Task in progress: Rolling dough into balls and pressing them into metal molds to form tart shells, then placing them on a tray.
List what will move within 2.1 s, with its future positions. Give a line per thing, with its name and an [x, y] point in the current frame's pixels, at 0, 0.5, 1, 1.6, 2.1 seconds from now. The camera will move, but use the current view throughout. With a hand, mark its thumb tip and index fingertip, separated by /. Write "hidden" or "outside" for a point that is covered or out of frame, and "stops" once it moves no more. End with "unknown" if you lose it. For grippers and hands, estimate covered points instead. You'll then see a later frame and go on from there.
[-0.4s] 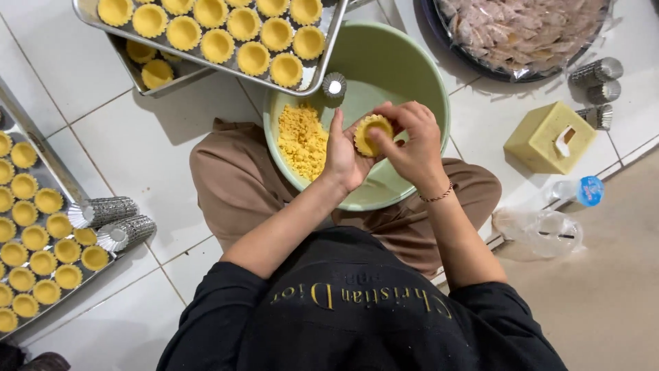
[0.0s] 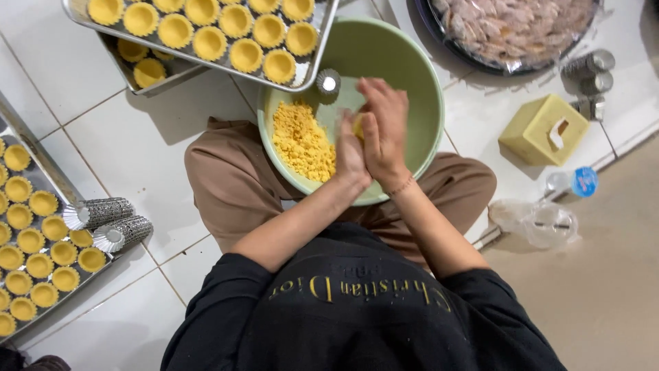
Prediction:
fluted metal tart mold lined with yellow dough: [360, 126] [370, 139] [372, 142] [377, 153] [372, 159]
left hand: [335, 110]/[375, 96] [328, 96]/[373, 106] [348, 111]/[377, 104] [374, 162]/[376, 102] [368, 129]/[383, 108]
right hand: [384, 113]/[379, 76] [361, 171]/[359, 110] [386, 132]/[382, 104] [374, 150]/[383, 136] [378, 148]/[382, 129]

